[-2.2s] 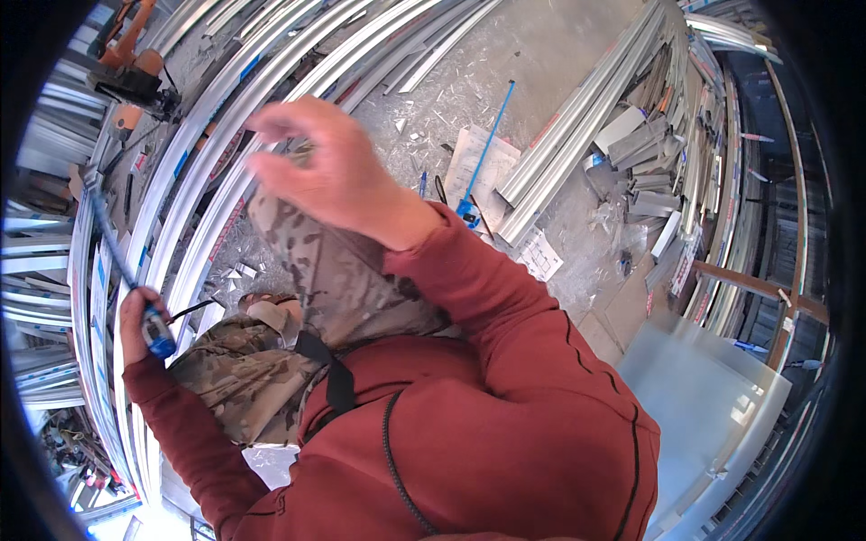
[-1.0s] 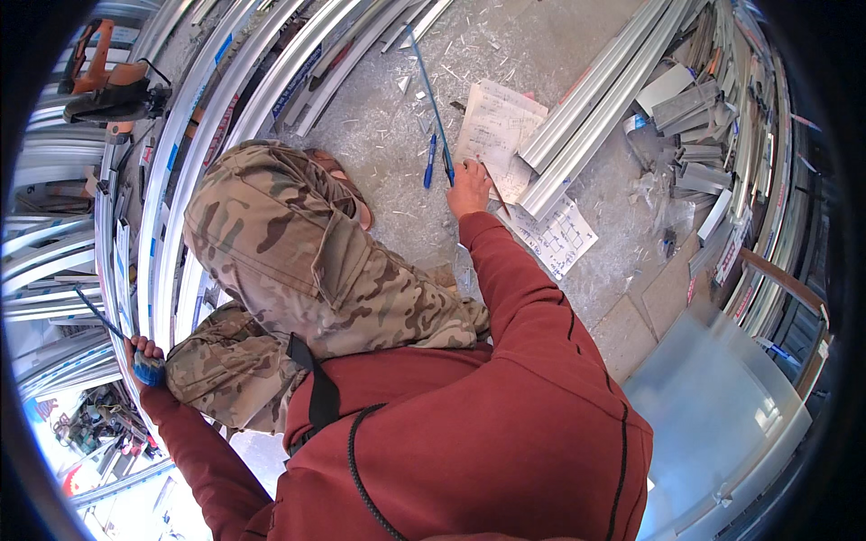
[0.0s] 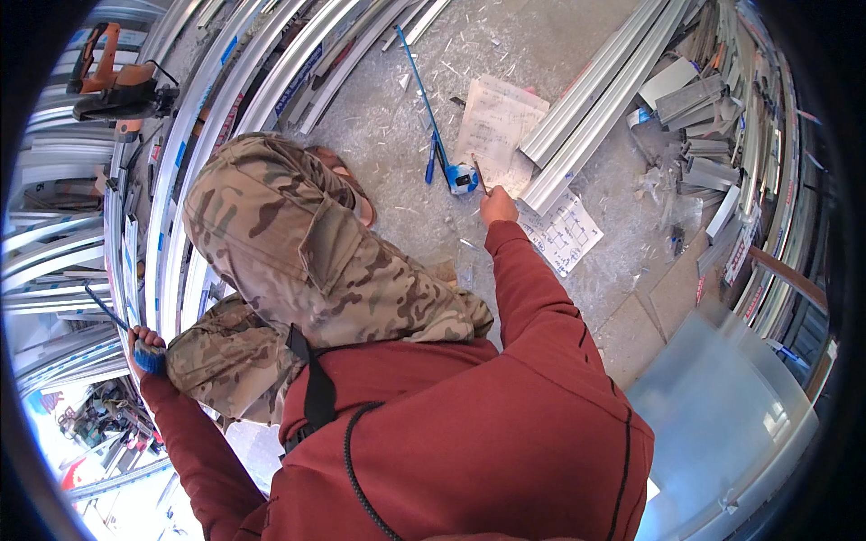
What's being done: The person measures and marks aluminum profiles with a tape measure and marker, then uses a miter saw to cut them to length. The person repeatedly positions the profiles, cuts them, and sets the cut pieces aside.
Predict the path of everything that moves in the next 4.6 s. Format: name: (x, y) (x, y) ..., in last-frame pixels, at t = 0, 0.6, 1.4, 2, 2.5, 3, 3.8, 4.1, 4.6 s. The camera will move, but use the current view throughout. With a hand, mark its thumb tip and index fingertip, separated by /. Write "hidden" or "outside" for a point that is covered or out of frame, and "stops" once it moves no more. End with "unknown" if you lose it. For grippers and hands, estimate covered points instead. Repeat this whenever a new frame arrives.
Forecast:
red pencil: (480, 177) (462, 242) (419, 197) (490, 224) (464, 223) (460, 227) (464, 231) (464, 229) (458, 227)
right hand: (484, 196)/(492, 195) (468, 229)/(469, 224) (430, 207)/(432, 192) (476, 237)/(482, 234) (467, 228)/(472, 228) (467, 229)/(472, 231) (472, 231)/(478, 236) (472, 231)/(477, 232) (470, 226)/(476, 228)

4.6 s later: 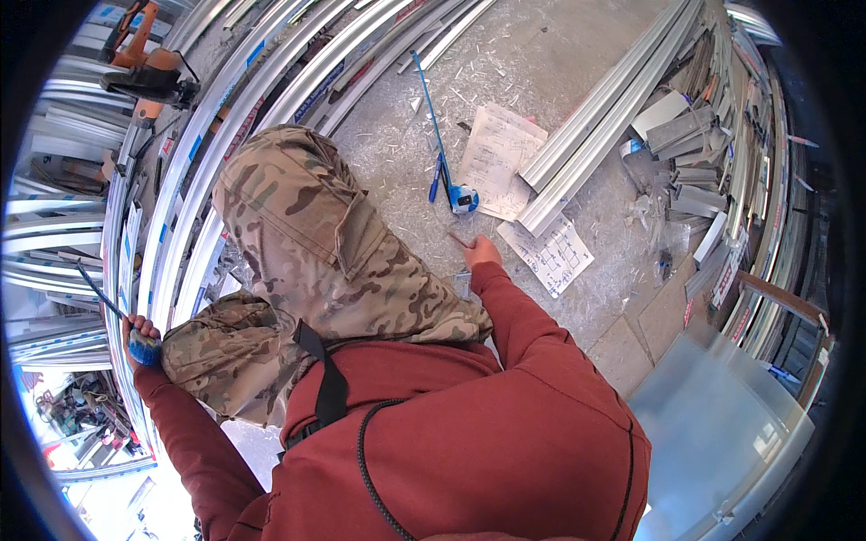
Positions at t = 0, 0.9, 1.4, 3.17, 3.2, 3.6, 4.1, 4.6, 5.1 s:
blue tape measure with wrist strap: (143, 348) (181, 273) (197, 254) (229, 164) (229, 163) (227, 162) (182, 232) (190, 237) (194, 234)
red pencil: (460, 242) (169, 190) hidden outside outside outside (338, 23) (281, 37) (230, 114)
left hand: (122, 316)/(132, 320) (166, 221)/(190, 236) (160, 225)/(181, 225) (222, 124)/(225, 139) (223, 121)/(226, 137) (223, 118)/(227, 132) (173, 204)/(171, 214) (181, 212)/(179, 222) (184, 211)/(182, 222)
right hand: (467, 247)/(473, 249) (166, 211)/(177, 204) (179, 139)/(202, 142) outside outside outside (326, 20)/(331, 2) (268, 34)/(266, 51) (227, 118)/(215, 112)

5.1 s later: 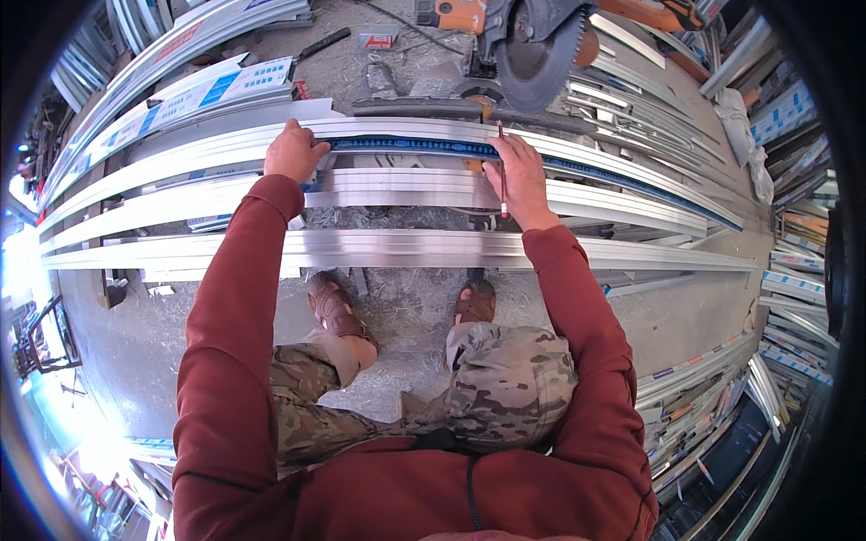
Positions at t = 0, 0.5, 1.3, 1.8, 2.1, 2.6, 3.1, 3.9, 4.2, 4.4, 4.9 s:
blue tape measure with wrist strap: (310, 181) (320, 186) (320, 184) (324, 185) stops
red pencil: (502, 170) (514, 171) (586, 177) (537, 183) (506, 172) (508, 168) (507, 170) (507, 169) stops
left hand: (327, 145)/(309, 150) (346, 149)/(328, 151) stops
right hand: (493, 163)/(495, 143) (503, 165)/(509, 146) (577, 176)/(583, 161) (506, 158)/(500, 150) (471, 157)/(465, 152) stops

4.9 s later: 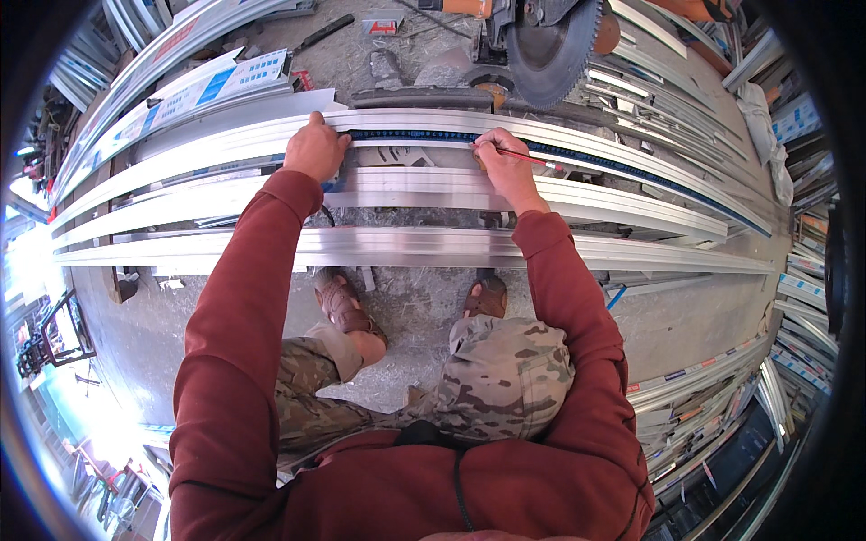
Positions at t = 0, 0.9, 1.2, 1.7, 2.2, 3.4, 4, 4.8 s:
blue tape measure with wrist strap: (332, 180) (329, 175) (321, 157) (268, 135) (255, 168) (392, 317) (401, 289) (401, 289)
red pencil: (520, 154) (565, 280) (581, 329) (512, 395) (585, 381) (565, 285) (652, 255) (537, 327)
left hand: (347, 136)/(328, 145) (345, 135)/(327, 139) (344, 126)/(333, 130) (302, 98)/(281, 105) (308, 141)/(296, 149) (416, 323)/(421, 295) (468, 222)/(469, 200) (317, 170)/(312, 128)
right hand: (483, 144)/(477, 146) (538, 259)/(527, 272) (554, 303)/(542, 312) (507, 386)/(506, 383) (587, 388)/(587, 376) (555, 283)/(536, 292) (638, 227)/(615, 219) (525, 337)/(545, 324)

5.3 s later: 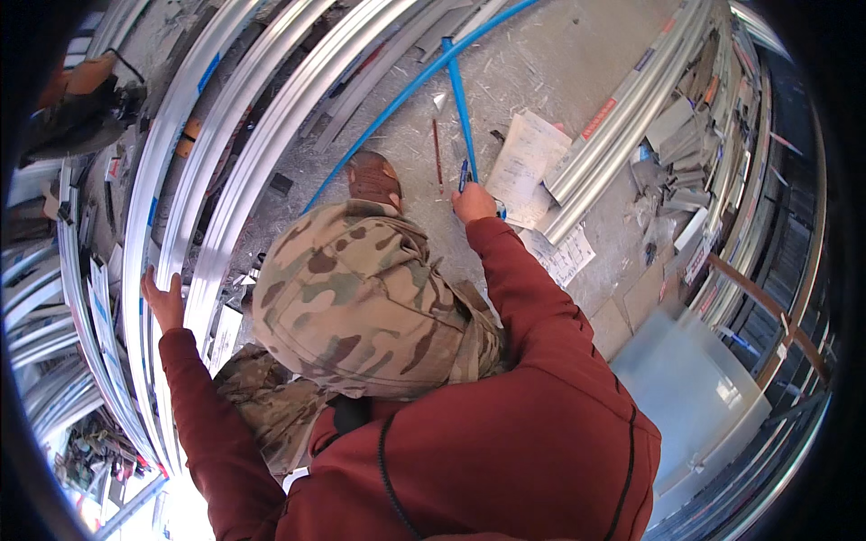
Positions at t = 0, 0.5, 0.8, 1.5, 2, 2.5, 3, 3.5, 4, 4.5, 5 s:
blue pen: (463, 176) (453, 136) outside (249, 15) (253, 11) (250, 1) (256, 93) (293, 130) (317, 112) (291, 116) (270, 71)
long silver aluminum profile: (160, 146) (160, 146) (160, 146) (160, 146) (160, 146) (184, 152) (181, 179) (198, 148) stops
long silver aluminum profile: (202, 165) (202, 165) (202, 165) (202, 165) (202, 165) (202, 165) (202, 165) (202, 165) (202, 165) (202, 165) (205, 213)
long silver aluminum profile: (246, 184) (246, 184) (246, 184) (246, 184) (246, 184) (246, 184) (246, 184) (230, 269) (246, 248) (257, 234) (275, 210)
left hand: (172, 277)/(148, 266) (150, 248)/(118, 254) (163, 226)/(132, 233) (166, 223)/(138, 234) (167, 225)/(138, 235) (168, 222)/(140, 231) (161, 251)/(133, 249) (218, 337)/(183, 323) (230, 333)/(206, 324) (209, 328)/(181, 315) (190, 328)/(168, 315)
right hand: (455, 193)/(466, 196) (456, 145)/(461, 120) outside (242, 31)/(240, 39) (247, 26)/(244, 33) (239, 6)/(238, 5) (283, 94)/(234, 71) (323, 129)/(276, 107) (346, 105)/(299, 92) (320, 120)/(285, 94) (299, 70)/(272, 48)

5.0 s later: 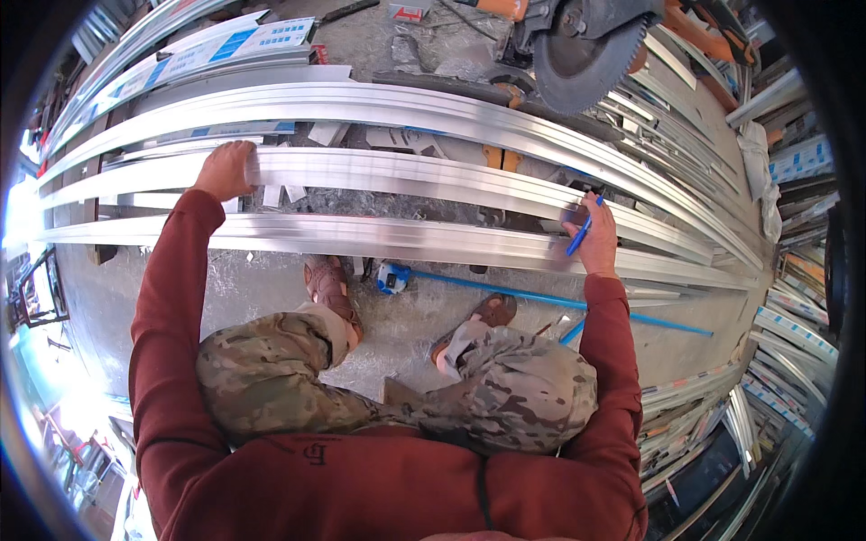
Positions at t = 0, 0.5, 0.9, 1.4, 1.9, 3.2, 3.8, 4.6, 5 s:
blue pen: (583, 229) (592, 235) (548, 319) stops
long silver aluminum profile: (433, 112) (433, 112) (433, 112) (441, 118) (444, 120) (448, 117) (449, 111) (406, 96) (396, 87)
long silver aluminum profile: (413, 176) (438, 185) (459, 190) stops
orange and black miter saw: (591, 43) (591, 43) (591, 43) (591, 43) (591, 43) (591, 43) (599, 50) (580, 120) (570, 133)
left hand: (249, 187)/(251, 149) (246, 196)/(252, 157) (292, 119)/(295, 98) (282, 127)/(280, 81) (325, 129)/(316, 88) (375, 128)/(356, 91) (378, 127)/(356, 89) (363, 121)/(338, 87) (366, 115)/(343, 80)
right hand: (567, 225)/(585, 201) (574, 228)/(595, 206) (549, 326)/(569, 313) (594, 200)/(623, 178) (601, 174)/(621, 155) (590, 166)/(613, 148) outside/(707, 20) (668, 138)/(646, 143) (672, 135)/(658, 155)

